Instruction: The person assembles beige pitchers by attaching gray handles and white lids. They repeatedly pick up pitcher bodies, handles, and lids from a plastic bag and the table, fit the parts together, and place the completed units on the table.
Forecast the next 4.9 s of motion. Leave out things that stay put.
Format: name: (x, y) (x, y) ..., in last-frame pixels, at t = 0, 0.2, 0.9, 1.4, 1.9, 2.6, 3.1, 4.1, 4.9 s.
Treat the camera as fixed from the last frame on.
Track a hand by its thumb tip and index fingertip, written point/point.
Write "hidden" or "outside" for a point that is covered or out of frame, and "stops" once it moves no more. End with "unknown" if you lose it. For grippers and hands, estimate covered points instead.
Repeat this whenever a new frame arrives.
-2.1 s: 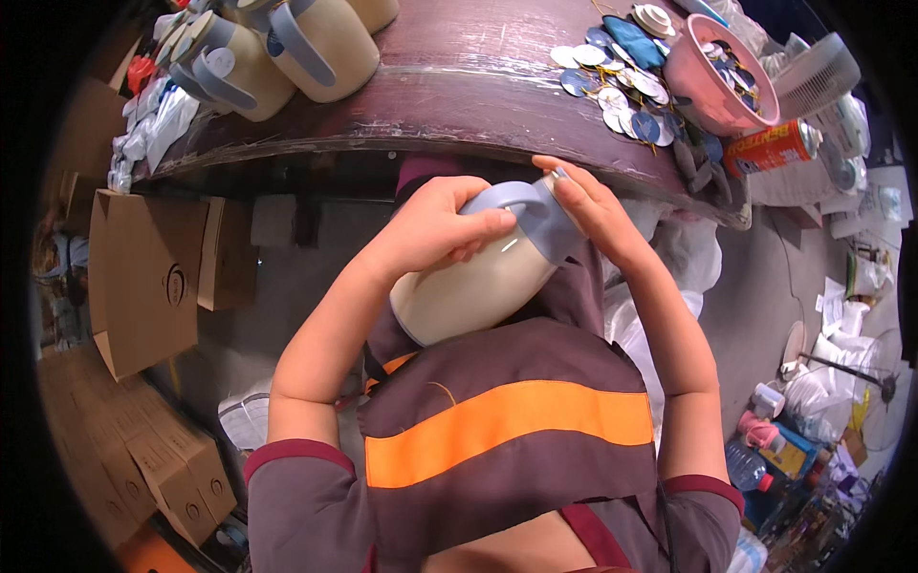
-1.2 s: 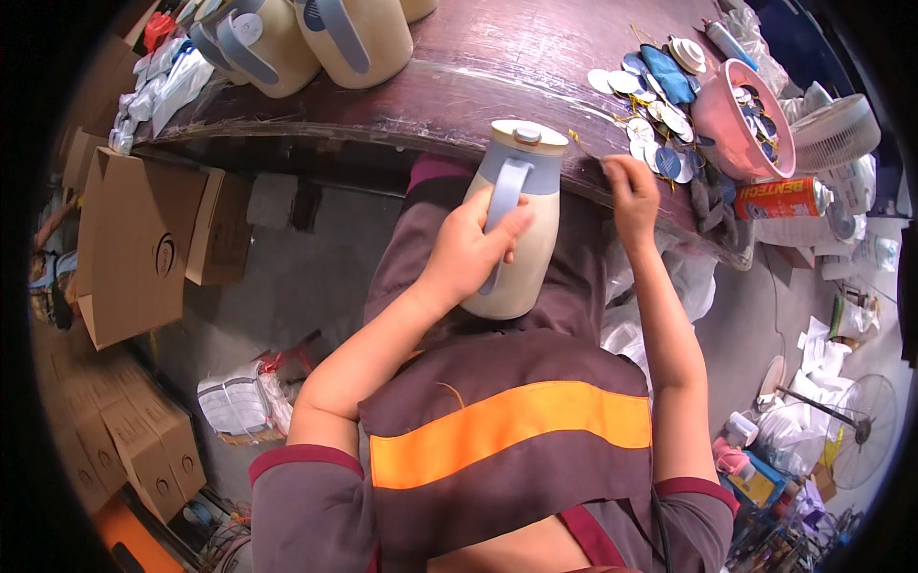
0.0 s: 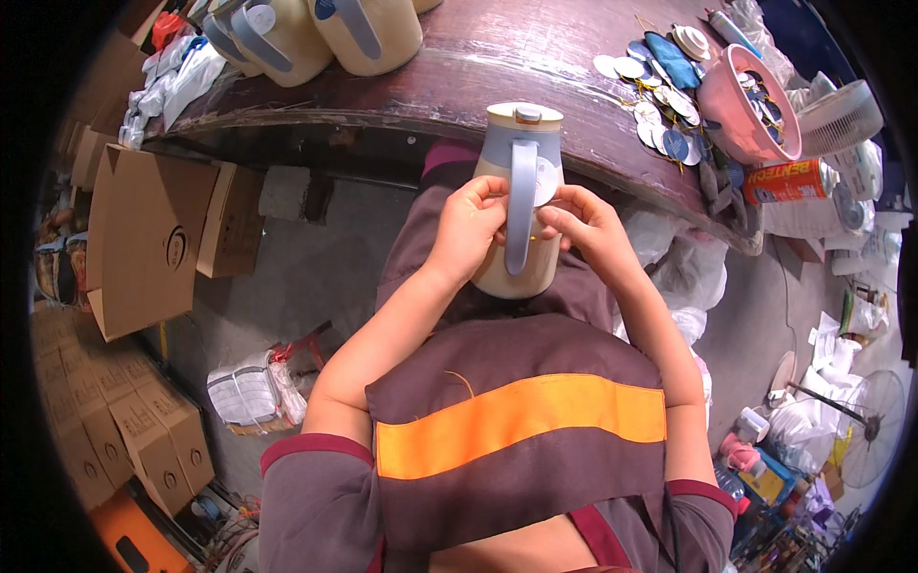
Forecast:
beige pitcher with gray handle: (518, 203) (512, 204) (514, 205) (508, 206) (524, 216) (483, 227) (435, 95) (402, 49) (402, 49)
beige pitcher with gray handle: hidden hidden hidden hidden (589, 8) (589, 8) outside (549, 206) (518, 235)
white pitcher lid with gray lever: (525, 113) (518, 114) (512, 113) (480, 114) (534, 122) (512, 136) outside outside outside
round tag with gold string: (542, 180) (548, 190) (497, 172) (513, 163) (587, 120) (560, 203) hidden hidden hidden
left hand: (517, 193)/(523, 192) (526, 206)/(536, 204) (483, 179)/(489, 181) (489, 168)/(490, 158) (548, 207)/(546, 203) (438, 194)/(445, 161) (352, 52)/(346, 46) (517, 103)/(519, 107) (502, 183)/(504, 175)
right hand: (548, 210)/(543, 198) (533, 222)/(530, 211) (582, 215)/(566, 209) (541, 166)/(527, 132) (594, 114)/(596, 111) (555, 232)/(559, 220) outside (692, 195)/(691, 187) (606, 312)/(628, 301)

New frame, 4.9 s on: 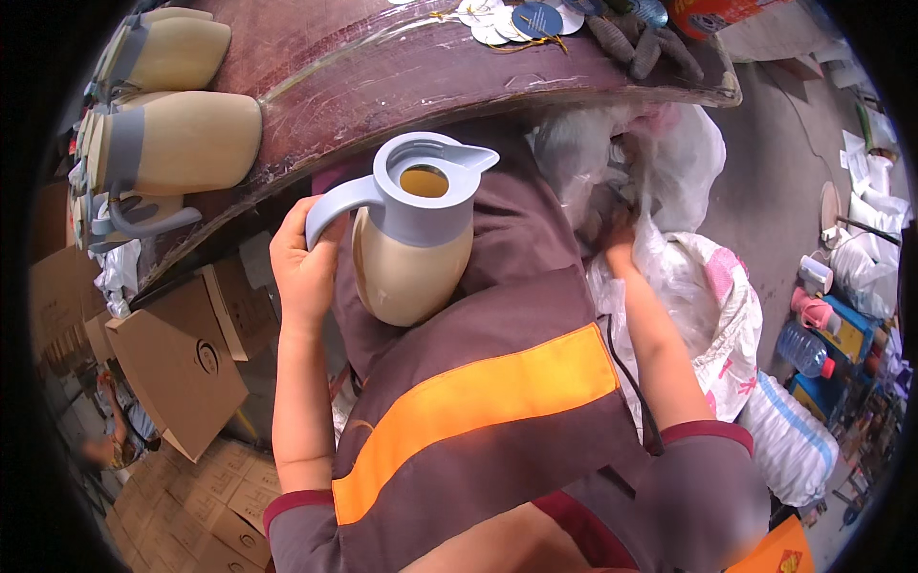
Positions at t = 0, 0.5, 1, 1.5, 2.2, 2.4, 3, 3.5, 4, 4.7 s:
beige pitcher with gray handle: (415, 232) (421, 234) (430, 259) (391, 294) (397, 246) (400, 289) (354, 246) (372, 217) (390, 206) (391, 210)
white pitcher lid with gray lever: hidden hidden (493, 211) (441, 289) (470, 191) (405, 334) (299, 155) (313, 133) (327, 122) (325, 126)
round tag: hidden hidden hidden hidden hidden hidden hidden (464, 107) (396, 48) outside
left hand: (341, 217)/(342, 204) (357, 219)/(355, 204) (404, 273)/(404, 246) (375, 219)/(375, 196) (438, 279)/(430, 246) (371, 207)/(370, 199) (320, 246)/(334, 239) (356, 221)/(365, 210) (324, 208)/(361, 197) (332, 208)/(363, 202)
right hand: (605, 219)/(623, 198) (608, 214)/(617, 212) (492, 261)/(506, 176) (453, 316)/(402, 304) (433, 195)/(440, 142) (440, 402)/(378, 346) (376, 41)/outside (483, 121)/(463, 99) outside outside

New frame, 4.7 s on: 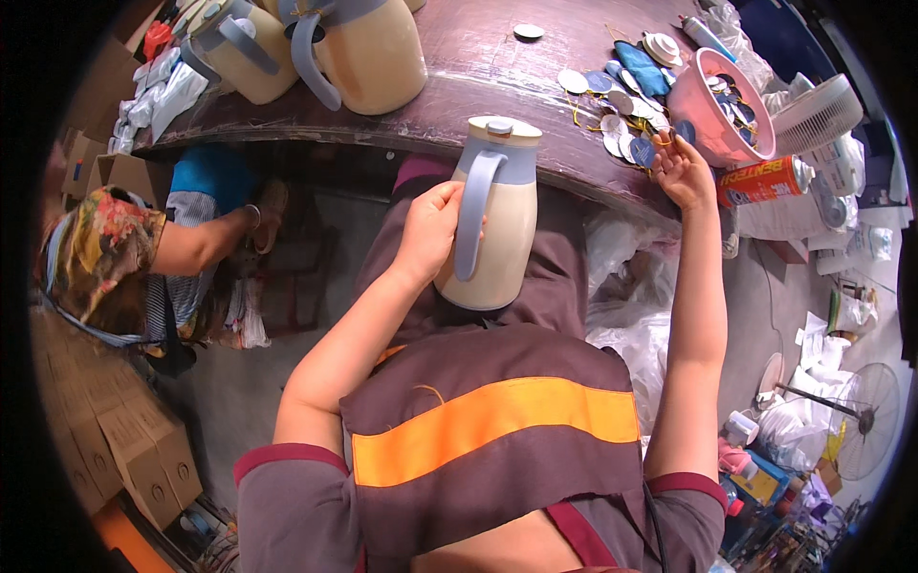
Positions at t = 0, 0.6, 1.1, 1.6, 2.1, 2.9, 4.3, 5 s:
beige pitcher with gray handle: (491, 218) (491, 217) (490, 216) (483, 219) (484, 222) (484, 220) outside outside
beige pitcher with gray handle: hidden hidden hidden hidden hidden (658, 10) (658, 10) (636, 2)
white pitcher lid with gray lever: (503, 129) (504, 127) (499, 127) (497, 127) (499, 127) (510, 133) outside outside
round tag with gold string: (683, 133) (690, 151) (610, 161) (443, 182) (490, 171) (509, 236) hidden hidden
left hand: (466, 186)/(484, 197) (476, 190)/(489, 197) (478, 189)/(489, 186) (435, 180)/(439, 180) (463, 194)/(467, 181) (485, 204)/(481, 206) (411, 119)/(397, 73) (396, 101)/(397, 93)
right hand: (676, 138)/(667, 135) (675, 158)/(674, 162) (617, 179)/(623, 187) (521, 227)/(517, 228) (503, 216)/(496, 165) (505, 255)/(495, 246) (648, 51)/(649, 37) (724, 14)/(719, 12)

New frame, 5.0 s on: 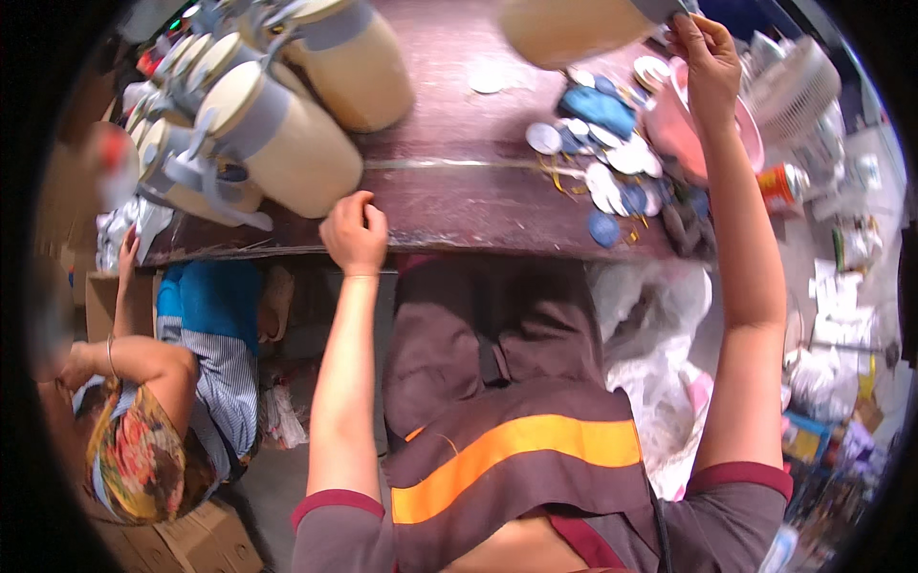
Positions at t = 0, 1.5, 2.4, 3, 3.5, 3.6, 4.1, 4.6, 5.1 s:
beige pitcher with gray handle: (588, 24) (529, 326) (511, 355) (506, 362) (493, 384) (491, 366) (488, 366) (488, 376) (490, 342)
white pitcher lid with gray lever: hidden hidden (588, 351) (580, 365) (547, 411) (559, 369) (558, 386) (557, 382) (535, 282)
left hand: (368, 204)/(367, 194) (530, 320)/(514, 309) (527, 383)/(531, 361) (523, 299)/(519, 290) (559, 317)/(555, 303) (524, 296)/(520, 288) (504, 319)/(511, 303) (500, 315)/(504, 306) (541, 372)/(540, 362)
right hand: (690, 21)/(682, 18) (579, 349)/(590, 348) (561, 373)/(598, 309) (558, 397)/(573, 333) (541, 425)/(520, 412) (545, 381)/(543, 341) (554, 439)/(536, 376) (560, 437)/(534, 376) (526, 297)/(516, 251)

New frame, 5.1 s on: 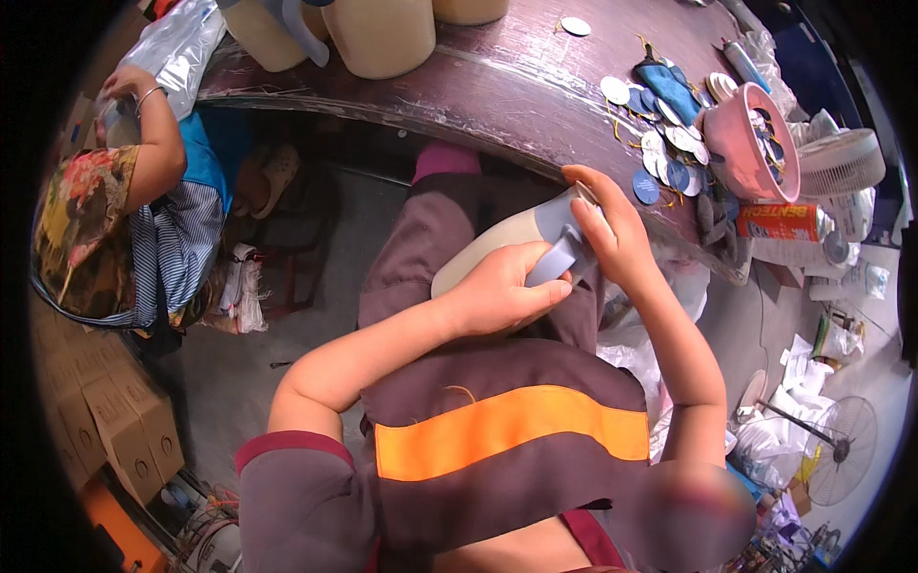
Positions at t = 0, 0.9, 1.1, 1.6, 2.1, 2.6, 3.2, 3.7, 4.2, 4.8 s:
beige pitcher with gray handle: (514, 251) (504, 204) (516, 219) (502, 220) (519, 225) (514, 223) (511, 236) (512, 224) (516, 232) (506, 258)
white pitcher lid with gray lever: (585, 201) (505, 112) (540, 127) (509, 129) (548, 137) (536, 137) (528, 146) (523, 135) (536, 153) (530, 177)
round tag with gold string: hidden (576, 149) (585, 141) (552, 82) (588, 192) (509, 198) (524, 186) (589, 141) (587, 164) (578, 214)
left hand: (568, 289)/(566, 282) (512, 220)/(517, 207) (539, 222)/(542, 211) (510, 217)/(510, 204) (537, 217)/(540, 210) (509, 200)/(511, 195) (496, 197)/(509, 180) (521, 210)/(509, 195) (541, 266)/(536, 260) (488, 250)/(496, 214)
right hand: (575, 209)/(573, 168) (575, 196)/(582, 161) (580, 183)/(598, 148) (540, 96)/(566, 63) (594, 198)/(590, 179) (532, 230)/(535, 208) (553, 208)/(546, 165) (584, 147)/(585, 125) (595, 158)/(589, 145) (600, 211)/(591, 196)

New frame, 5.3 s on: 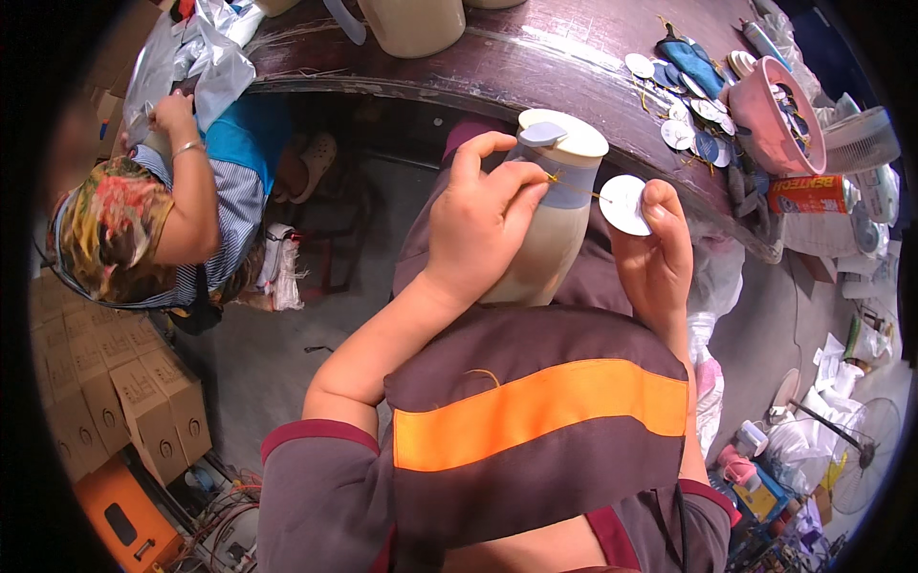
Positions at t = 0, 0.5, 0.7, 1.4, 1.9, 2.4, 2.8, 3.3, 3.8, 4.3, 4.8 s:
beige pitcher with gray handle: (542, 215) (525, 208) (527, 208) (410, 16) outside stops
beige pitcher with gray handle: hidden hidden hidden outside (709, 9) outside (653, 213) (640, 214) (661, 232) (627, 237) (610, 233)
white pitcher lid with gray lever: (562, 133) (534, 122) (542, 131) outside outside outside stops
white pitcher lid with gray lever: hidden hidden hidden hidden hidden hidden hidden hidden (666, 254) (633, 251) (626, 225)
round tag with gold string: (625, 203) (604, 226) (615, 193) (403, 18) outside hidden hidden hidden outside stops
left hand: (541, 194)/(538, 179) (508, 159)/(496, 151) (518, 174)/(496, 159) outside outside outside (582, 123)/(589, 108) (568, 193)/(581, 178) (586, 227)/(605, 209) (567, 220)/(581, 202) (583, 207)/(565, 196)
right hand: (653, 209)/(644, 191) (615, 260)/(607, 248) (630, 208)/(623, 199) (646, 124)/(638, 113) outside (769, 30)/(761, 22) (710, 221)/(701, 219) (636, 299)/(635, 302) (709, 236)/(690, 233) (600, 261)/(627, 214) (607, 231)/(622, 187)

